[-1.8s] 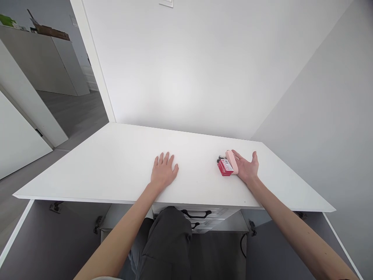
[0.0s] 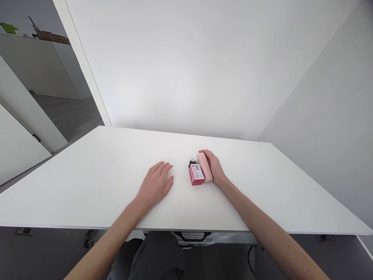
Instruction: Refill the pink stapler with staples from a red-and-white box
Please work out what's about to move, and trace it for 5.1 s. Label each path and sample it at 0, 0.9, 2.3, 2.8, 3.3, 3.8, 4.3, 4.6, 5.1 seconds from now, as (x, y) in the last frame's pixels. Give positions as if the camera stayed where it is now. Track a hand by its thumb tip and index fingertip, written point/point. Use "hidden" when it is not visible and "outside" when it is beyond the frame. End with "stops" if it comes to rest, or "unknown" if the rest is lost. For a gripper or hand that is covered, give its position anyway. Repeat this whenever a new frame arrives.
red-and-white staple box: (197, 173) (197, 171) (164, 168) (159, 172) (148, 171) (143, 176) (134, 180) (128, 174) (120, 165)
red-and-white staple box: (196, 180) (196, 181) (165, 179) (160, 181) (160, 177) (160, 177) (146, 175) (149, 173) hidden
red-and-white staple box: (196, 184) (197, 183) (179, 189) (180, 190) (180, 189) (174, 180) (155, 173) (146, 167) (133, 159)
left hand: (172, 177)/(173, 168) (196, 184)/(191, 160) (163, 179)/(159, 157) (160, 185)/(153, 159) (149, 179)/(140, 158) (145, 184)/(136, 163) (146, 188)/(145, 168) (148, 183)/(155, 169) (138, 165)/(136, 155)
right hand: (206, 149)/(199, 154) (207, 148)/(201, 154) (178, 192)/(174, 172) (176, 204)/(171, 182) (175, 204)/(173, 181) (168, 188)/(170, 172) (154, 181)/(152, 167) (157, 179)/(152, 167) (164, 173)/(161, 163)

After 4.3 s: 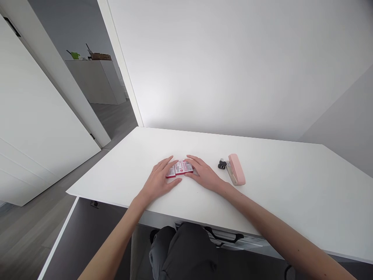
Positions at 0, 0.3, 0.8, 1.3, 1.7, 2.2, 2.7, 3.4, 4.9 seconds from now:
red-and-white staple box: (171, 171) (165, 166) (156, 158) (152, 158) (149, 157) (151, 161) stops
red-and-white staple box: (180, 168) (182, 166) hidden hidden hidden (158, 157) stops
red-and-white staple box: (188, 166) (180, 161) (167, 153) (167, 154) (167, 154) (163, 151) stops
bunch of black-headed keys: (222, 164) (222, 164) (222, 164) (222, 164) (222, 164) (222, 164) (196, 160) hidden (171, 152)
left hand: (180, 179)/(179, 161) (181, 175)/(187, 163) (171, 158)/(169, 149) (169, 160)/(167, 150) (169, 161)/(170, 150) (177, 161)/(180, 155) (202, 164)/(204, 162) (181, 152)/(185, 147) (191, 174)/(194, 175)
right hand: (187, 173)/(184, 161) (189, 172)/(184, 161) (196, 167)/(192, 158) (203, 165)/(200, 156) (203, 163)/(204, 155) (211, 159)/(204, 151) (209, 157)/(206, 149) (201, 160)/(200, 155) (230, 168)/(237, 160)

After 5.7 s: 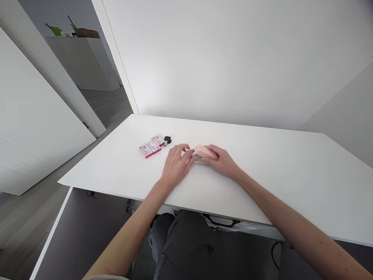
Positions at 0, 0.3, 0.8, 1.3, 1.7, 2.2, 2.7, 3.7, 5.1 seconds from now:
red-and-white staple box: (146, 151) (146, 151) (146, 151) (146, 151) (146, 151) (146, 151) (146, 151) (146, 151) (146, 159)
left hand: (194, 157)/(195, 153) (197, 159)/(192, 161) (198, 161)/(195, 161) (198, 161)/(196, 160) (200, 165)/(196, 163) (201, 166)/(198, 164) (201, 166)/(198, 164) (198, 166)/(199, 160) (153, 165)/(137, 150)
right hand: (202, 158)/(201, 152) (201, 161)/(198, 154) (201, 161)/(199, 154) (203, 159)/(200, 152) (205, 158)/(201, 153) (206, 158)/(202, 153) (207, 159)/(203, 154) (213, 153)/(206, 145) (241, 160)/(239, 162)

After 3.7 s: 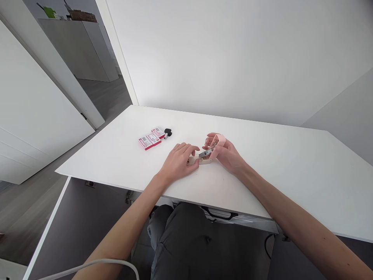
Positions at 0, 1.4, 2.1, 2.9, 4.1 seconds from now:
red-and-white staple box: (145, 142) (144, 153) (222, 186) (213, 178) (212, 215)
left hand: (198, 160)/(199, 153) (152, 157)/(135, 141) (225, 201)/(223, 173) (219, 186)/(212, 171) (205, 173)/(208, 171)
right hand: (214, 146)/(208, 137) (242, 154)/(240, 157) (226, 181)/(219, 178) (229, 180)/(219, 178) (214, 220)/(203, 191)

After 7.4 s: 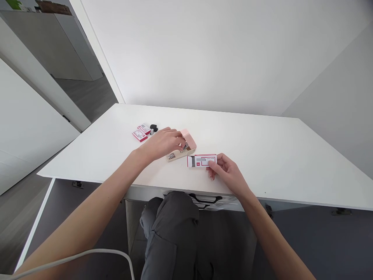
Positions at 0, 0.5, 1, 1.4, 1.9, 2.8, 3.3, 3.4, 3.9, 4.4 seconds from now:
pink stapler: (184, 146) (181, 153) stops
red-and-white staple box: (203, 160) (203, 161) (204, 162) (205, 162) (204, 162) (211, 157) (211, 161) stops
left hand: (180, 145)/(181, 150) (170, 154)/(171, 159) (196, 169)/(192, 171) (191, 164)/(188, 165) (188, 161)/(188, 161) (201, 156)/(190, 148) (201, 160)/(196, 154) (203, 161)/(199, 156) (199, 160)/(198, 148) (200, 158)/(205, 155)
right hand: (209, 161)/(211, 166) (209, 161)/(210, 166) (209, 162)/(210, 167) (210, 161)/(211, 166) (209, 162)/(211, 167) (217, 158)/(214, 162) (216, 159)/(215, 165) (216, 159)/(214, 166) (213, 161)/(210, 170) (217, 158)/(208, 165)

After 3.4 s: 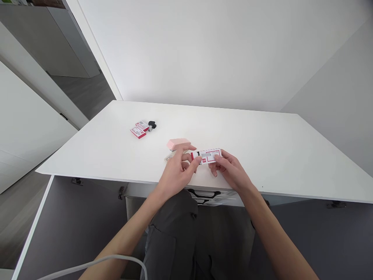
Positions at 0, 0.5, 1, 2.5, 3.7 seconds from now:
red-and-white staple box: (209, 156) (209, 159) (210, 158) (210, 162) (133, 145)
left hand: (201, 156)/(198, 152) (197, 155)/(196, 144) (198, 153)/(203, 150) (210, 160)/(208, 149) (182, 151)/(190, 144)
right hand: (214, 155)/(212, 161) (211, 156)/(208, 165) (215, 153)/(206, 161) (215, 151)/(200, 154) (209, 156)/(200, 159)

